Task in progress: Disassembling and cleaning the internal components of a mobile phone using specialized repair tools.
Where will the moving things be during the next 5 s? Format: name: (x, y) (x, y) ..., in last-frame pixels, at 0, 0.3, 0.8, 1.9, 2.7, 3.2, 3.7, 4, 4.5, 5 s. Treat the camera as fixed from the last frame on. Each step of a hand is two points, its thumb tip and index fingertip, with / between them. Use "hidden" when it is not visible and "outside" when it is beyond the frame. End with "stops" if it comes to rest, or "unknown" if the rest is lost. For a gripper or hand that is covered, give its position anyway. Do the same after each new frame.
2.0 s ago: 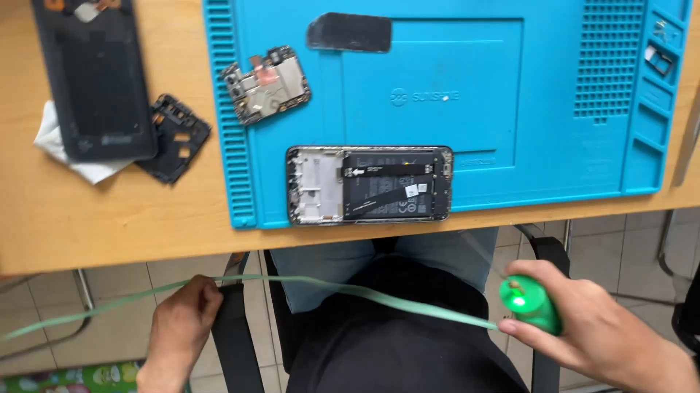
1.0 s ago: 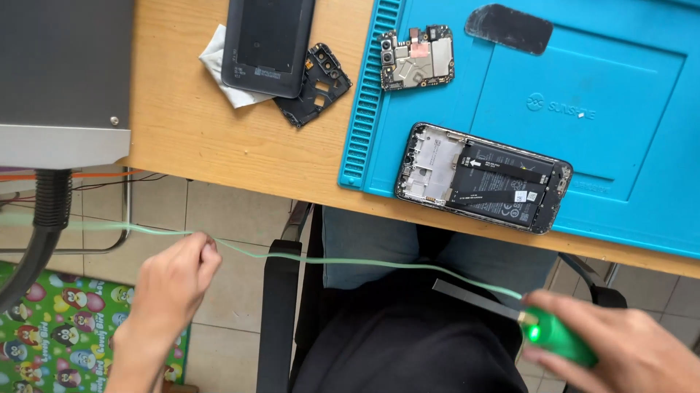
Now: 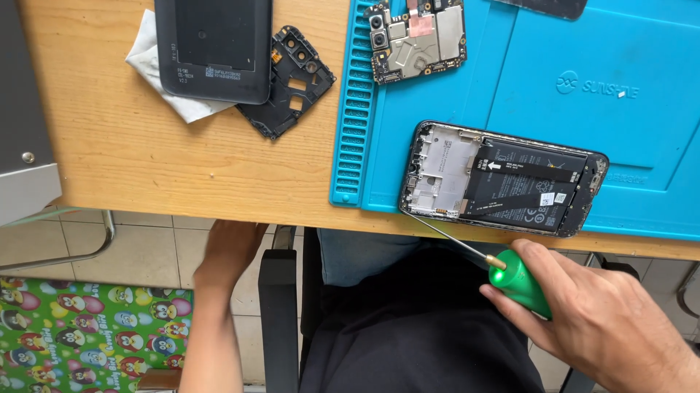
green rotary glue remover tool: (518, 283) (498, 291) (489, 295) (630, 280) (602, 264) (586, 263) (574, 263) (563, 260) (534, 272) (538, 268)
left hand: (259, 235)/(255, 236) (267, 302)/(267, 301) (449, 272)/(455, 239) (430, 237)/(414, 189) (436, 214)/(408, 148) (433, 213)/(410, 147) (429, 213)/(410, 148) (428, 214)/(411, 148) (420, 215)/(408, 146) (420, 215)/(408, 148)
right hand: (491, 298)/(518, 247) (475, 304)/(497, 268) (464, 309)/(485, 275) (582, 291)/(623, 253) (572, 274)/(600, 242) (558, 270)/(584, 237) (547, 268)/(571, 239) (538, 261)/(563, 237) (505, 272)/(536, 235) (505, 271)/(538, 243)

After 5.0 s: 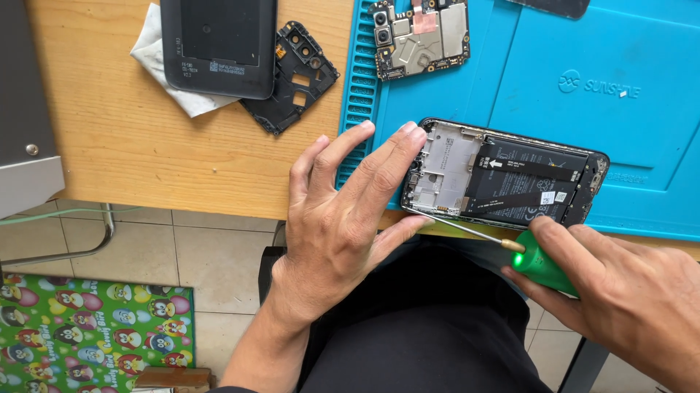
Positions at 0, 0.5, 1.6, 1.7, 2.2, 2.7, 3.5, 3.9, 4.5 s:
green rotary glue remover tool: (544, 264) (569, 259) hidden hidden outside outside (563, 302) (530, 363) (581, 317)
small black plastic motherboard cover: (293, 77) (293, 77) (293, 77) (299, 72) (399, 152) (424, 174) (319, 91) stops
left hand: (426, 209)/(416, 141) (409, 227)/(386, 138) (266, 73)/outside (315, 106)/outside (408, 194)/(406, 198) (406, 211)/(442, 156) (420, 246)/(438, 191) (438, 357)/(410, 365) (229, 276)/(230, 281)
right hand: (510, 267)/(543, 239) (535, 274)/(551, 221) (603, 211)/(601, 257) (611, 197)/(609, 246) outside/(699, 178) outside/(690, 173) (542, 326)/(532, 271) (508, 392)/(502, 342) (549, 336)/(545, 289)

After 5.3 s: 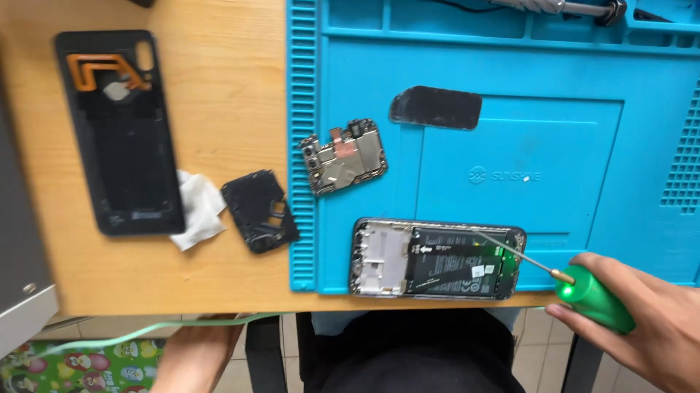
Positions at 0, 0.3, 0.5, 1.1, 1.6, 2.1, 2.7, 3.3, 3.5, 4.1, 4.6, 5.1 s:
green rotary glue remover tool: (594, 298) (605, 300) (600, 287) (565, 269) (520, 257) (522, 198) (507, 205) (444, 392) outside outside outside outside
right hand: (557, 314)/(576, 264) (572, 322)/(596, 269) (569, 306)/(580, 255) (539, 287)/(545, 238) (501, 277)/(507, 223) (512, 218)/(490, 167) (498, 226)/(476, 182) outside/(418, 381) outside (375, 388)/outside (375, 384)/outside outside

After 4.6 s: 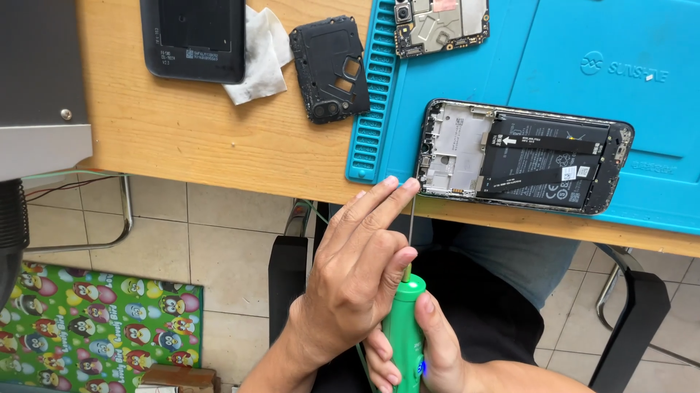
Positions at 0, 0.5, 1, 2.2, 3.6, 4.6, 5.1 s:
green rotary glue remover tool: (405, 333) (412, 337) (438, 345) (425, 339) (494, 264) outside outside
opened phone frame with battery: (524, 156) (524, 156) (524, 156) (524, 156) (524, 156) (595, 139) (627, 134)
left hand: (409, 255)/(400, 257) (408, 265)/(403, 265) (432, 286)/(422, 275) (349, 243)/(357, 246) unknown
right hand: (425, 297)/(383, 351) (427, 307)/(383, 343) (445, 312)/(412, 344) (427, 356)/(396, 332) outside/(600, 240) (623, 207)/(680, 100) outside

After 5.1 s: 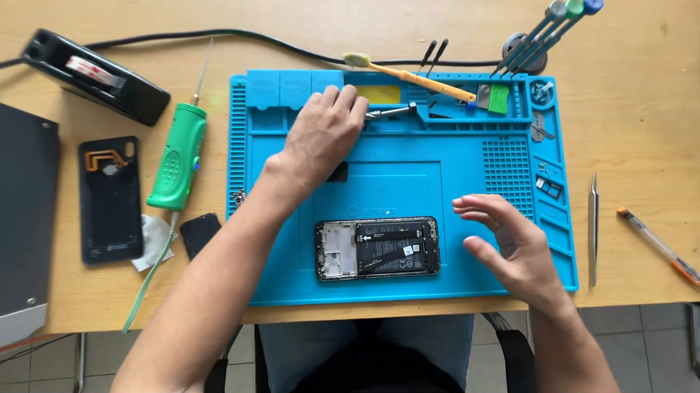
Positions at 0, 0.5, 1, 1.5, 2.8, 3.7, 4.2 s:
opened phone frame with battery: (377, 249) (377, 249) (379, 246) (385, 264) stops
metal tweezers: (593, 231) (593, 231) (549, 265) (498, 303) (487, 311) (482, 309) (482, 315)
left hand: (349, 107)/(353, 113) (351, 121)/(344, 113) (405, 259)/(395, 204) (404, 277)/(381, 234) (406, 272)/(381, 234) stops
right hand: (465, 241)/(462, 201) (598, 216)/(612, 208) (685, 283)/(668, 262) (467, 276)/(463, 254) (462, 278)/(454, 264) (458, 266)/(450, 263) (457, 268)/(450, 269)

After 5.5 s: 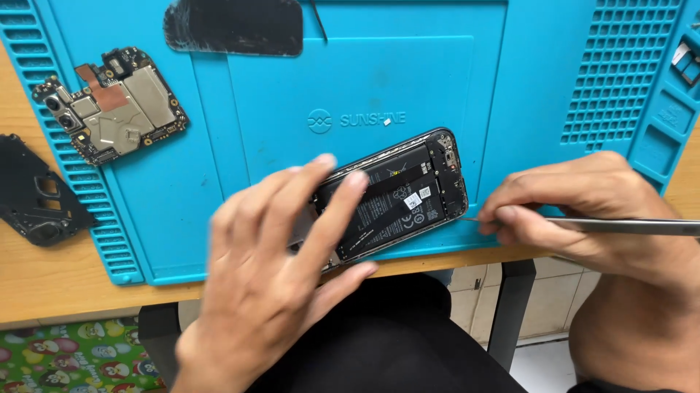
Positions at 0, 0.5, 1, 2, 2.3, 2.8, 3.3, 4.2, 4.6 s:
opened phone frame with battery: (374, 202) (359, 208) (381, 200) (395, 197) stops
metal tweezers: (596, 225) (585, 241) (555, 289) (561, 286) (557, 287) (560, 291) (562, 284) (560, 283) (554, 291)
left hand: (378, 256)/(350, 176) (330, 270)/(312, 203) (371, 264)/(321, 212) (393, 260)/(342, 212) (393, 260)/(342, 211) (394, 258)/(343, 210) stops
right hand: (492, 214)/(481, 231) (481, 224)/(467, 237) (494, 245)/(507, 220) (490, 229)/(487, 221) (490, 226)/(487, 219) (490, 229)/(487, 223) (493, 222)/(492, 216) (493, 217)/(494, 213) (484, 236)/(480, 228)

